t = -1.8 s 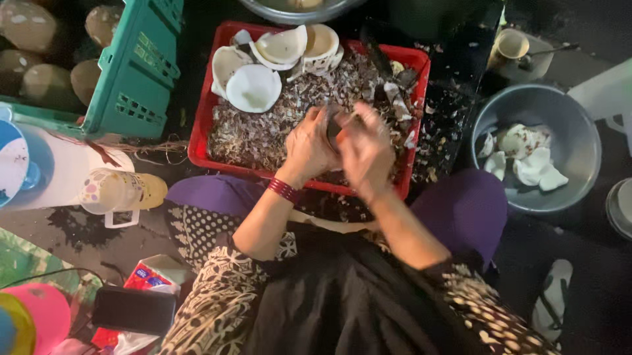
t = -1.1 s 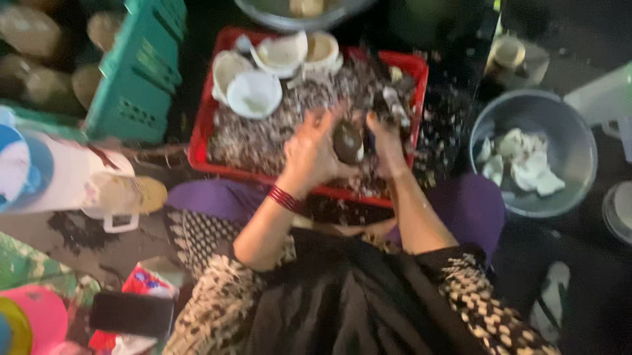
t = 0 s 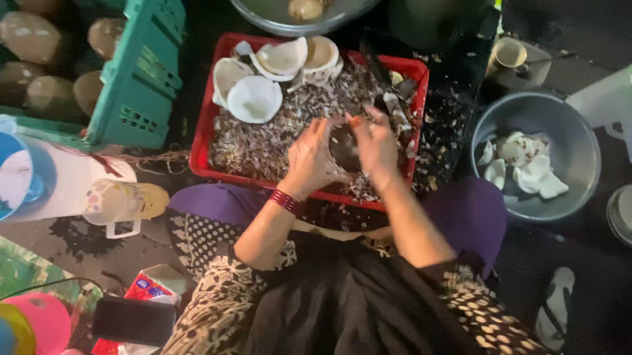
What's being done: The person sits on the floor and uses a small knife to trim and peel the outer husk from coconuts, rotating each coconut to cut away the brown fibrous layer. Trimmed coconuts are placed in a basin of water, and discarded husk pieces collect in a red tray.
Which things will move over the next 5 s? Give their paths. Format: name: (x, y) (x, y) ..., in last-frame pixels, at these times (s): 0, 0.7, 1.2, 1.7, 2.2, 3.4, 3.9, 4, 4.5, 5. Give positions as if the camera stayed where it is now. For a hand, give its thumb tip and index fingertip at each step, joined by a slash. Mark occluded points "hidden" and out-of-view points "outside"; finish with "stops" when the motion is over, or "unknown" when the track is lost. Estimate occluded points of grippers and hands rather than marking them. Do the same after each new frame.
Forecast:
small dark peeling knife: (350, 120) (374, 118) (335, 139) (340, 132) (342, 122) (366, 121) (376, 124) (364, 122) (365, 138) (371, 136)
left hand: (349, 173)/(340, 123) (352, 167)/(337, 117) (347, 163)/(334, 113) (350, 156)/(337, 114) (350, 174)/(340, 123) (350, 173)/(342, 120) (353, 179)/(333, 121) (354, 177)/(331, 118) (337, 176)/(323, 120) (352, 178)/(326, 126)
right hand: (357, 127)/(351, 126) (364, 121)/(351, 123) (348, 136)/(348, 127) (362, 130)/(357, 124) (349, 130)/(348, 131) (357, 127)/(352, 122) (378, 122)/(369, 122) (368, 129)/(362, 127) (370, 123)/(361, 124) (366, 121)/(354, 124)

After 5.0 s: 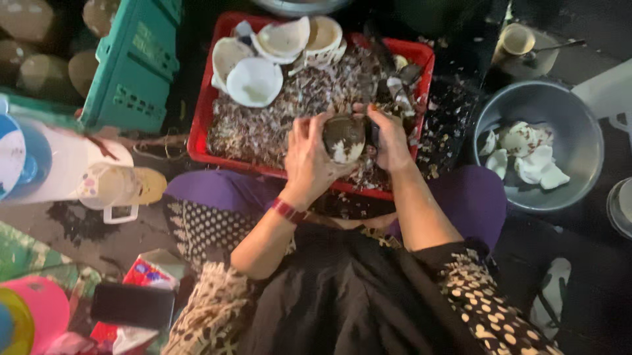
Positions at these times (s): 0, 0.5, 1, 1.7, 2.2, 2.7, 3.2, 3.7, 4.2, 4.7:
whole coconut kernel: (343, 138) (343, 139) (335, 144) (346, 134) (333, 143) (331, 131) (341, 135) (342, 138) (330, 133) (337, 135)
small dark peeling knife: (372, 125) (358, 116) (344, 123) (363, 114) (326, 121) (334, 123) (351, 113) (356, 118) (361, 123) (350, 106)
left hand: (352, 167)/(327, 114) (353, 160)/(331, 117) (348, 146)/(338, 113) (352, 162)/(343, 114) (351, 167)/(339, 116) (352, 156)/(328, 105) (348, 168)/(333, 111) (340, 168)/(341, 107) (347, 158)/(326, 105) (345, 161)/(336, 112)
right hand: (368, 110)/(356, 113) (357, 124)/(350, 113) (358, 123)/(363, 114) (356, 116)/(350, 119) (353, 124)/(353, 117) (355, 125)/(354, 117) (354, 122)/(352, 119) (359, 116)/(351, 118) (364, 113)/(351, 111) (351, 115)/(342, 109)

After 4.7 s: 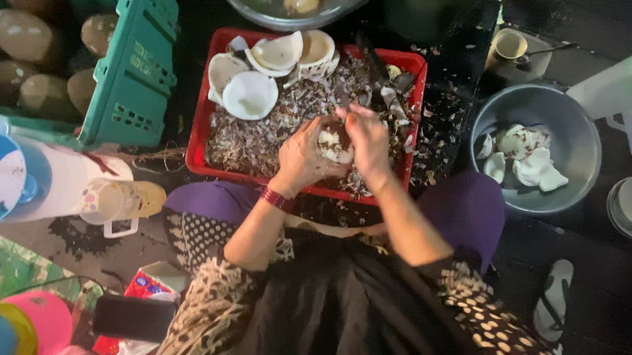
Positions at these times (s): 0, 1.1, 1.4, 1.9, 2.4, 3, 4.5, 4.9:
small dark peeling knife: (346, 113) (340, 129) (342, 124) (347, 115) (352, 118) (353, 122) (362, 131) (349, 115)
left hand: (342, 168)/(331, 119) (351, 163)/(323, 111) (347, 171)/(329, 120) (346, 170)/(335, 119) (343, 168)/(338, 118) (338, 171)/(317, 116) (343, 165)/(317, 108) (345, 165)/(333, 116)
right hand: (347, 123)/(337, 116) (356, 129)/(353, 121) (353, 124)/(349, 127) (347, 124)/(342, 122) (351, 118)/(351, 117) (362, 118)/(353, 120) (363, 119)/(353, 120) (348, 121)/(346, 116)

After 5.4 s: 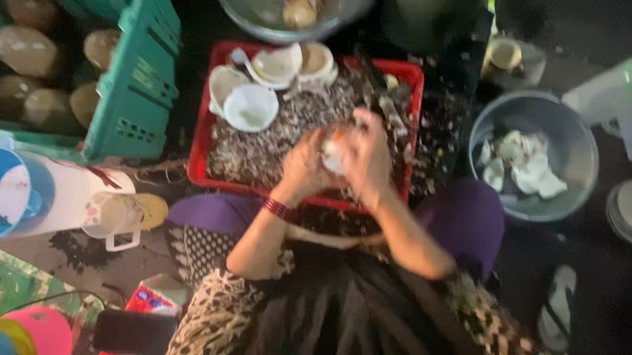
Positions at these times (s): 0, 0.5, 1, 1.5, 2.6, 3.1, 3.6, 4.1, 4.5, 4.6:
small dark peeling knife: (344, 128) (349, 135) (318, 143) (359, 141) (349, 129) (352, 127) (357, 136) (346, 119) (352, 129) (350, 123)
left hand: (343, 181)/(334, 132) (345, 174)/(331, 124) (347, 170)/(336, 127) (348, 184)/(334, 131) (348, 175)/(330, 126) (345, 178)/(332, 123) (345, 174)/(315, 127) (347, 168)/(332, 123) (349, 181)/(334, 132) (348, 177)/(335, 131)
right hand: (336, 135)/(338, 127) (354, 140)/(352, 137) (339, 145)/(340, 136) (351, 135)/(342, 140) (342, 135)/(339, 131) (344, 126)/(341, 128) (363, 128)/(359, 129) (343, 129)/(342, 125) (347, 131)/(342, 130) (346, 133)/(344, 133)

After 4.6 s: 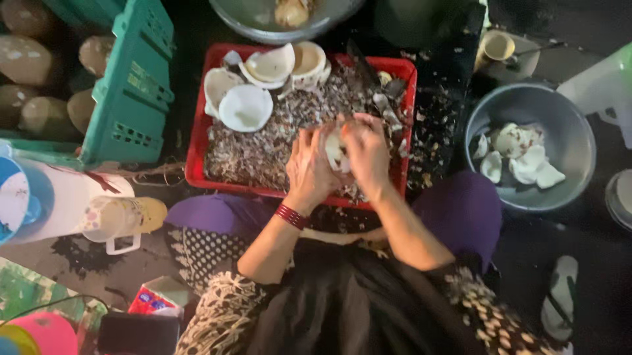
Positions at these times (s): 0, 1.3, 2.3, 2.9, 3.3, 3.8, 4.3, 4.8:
whole coconut kernel: (337, 150) (332, 143) (331, 153) (337, 158) (334, 155) (323, 145) stops
small dark peeling knife: (346, 120) (344, 115) (341, 128) (358, 141) (346, 125) (346, 128) (344, 119) (342, 132)
left hand: (345, 174)/(330, 129) (345, 167)/(314, 126) (342, 176)/(327, 130) (340, 186)/(327, 131) (342, 178)/(326, 128) (345, 169)/(311, 126) (343, 173)/(319, 124) (339, 169)/(317, 125)

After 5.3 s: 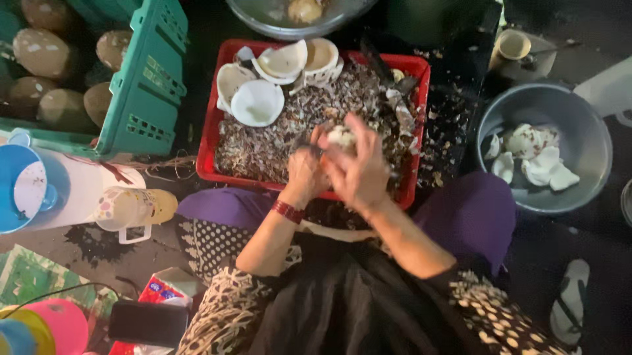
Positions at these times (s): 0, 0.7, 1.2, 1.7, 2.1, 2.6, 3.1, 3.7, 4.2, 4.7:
small dark peeling knife: (310, 148) (359, 123) (313, 142) (313, 147) (323, 139) (356, 116) (364, 126) (369, 125) (366, 143) (348, 126)
left hand: (350, 165)/(329, 123) (350, 173)/(330, 126) (348, 168)/(328, 123) (350, 166)/(328, 119) (352, 161)/(335, 119) (354, 170)/(334, 123) (350, 175)/(338, 124) (355, 159)/(322, 120) (354, 161)/(310, 128) (357, 165)/(339, 114)
right hand: (334, 141)/(337, 129) (347, 130)/(344, 128) (345, 133)/(346, 130) (342, 140)/(344, 129) (349, 135)/(349, 129) (352, 124)/(348, 125) (368, 121)/(358, 126) (362, 121)/(355, 116) (367, 120)/(356, 122) (357, 127)/(357, 121)

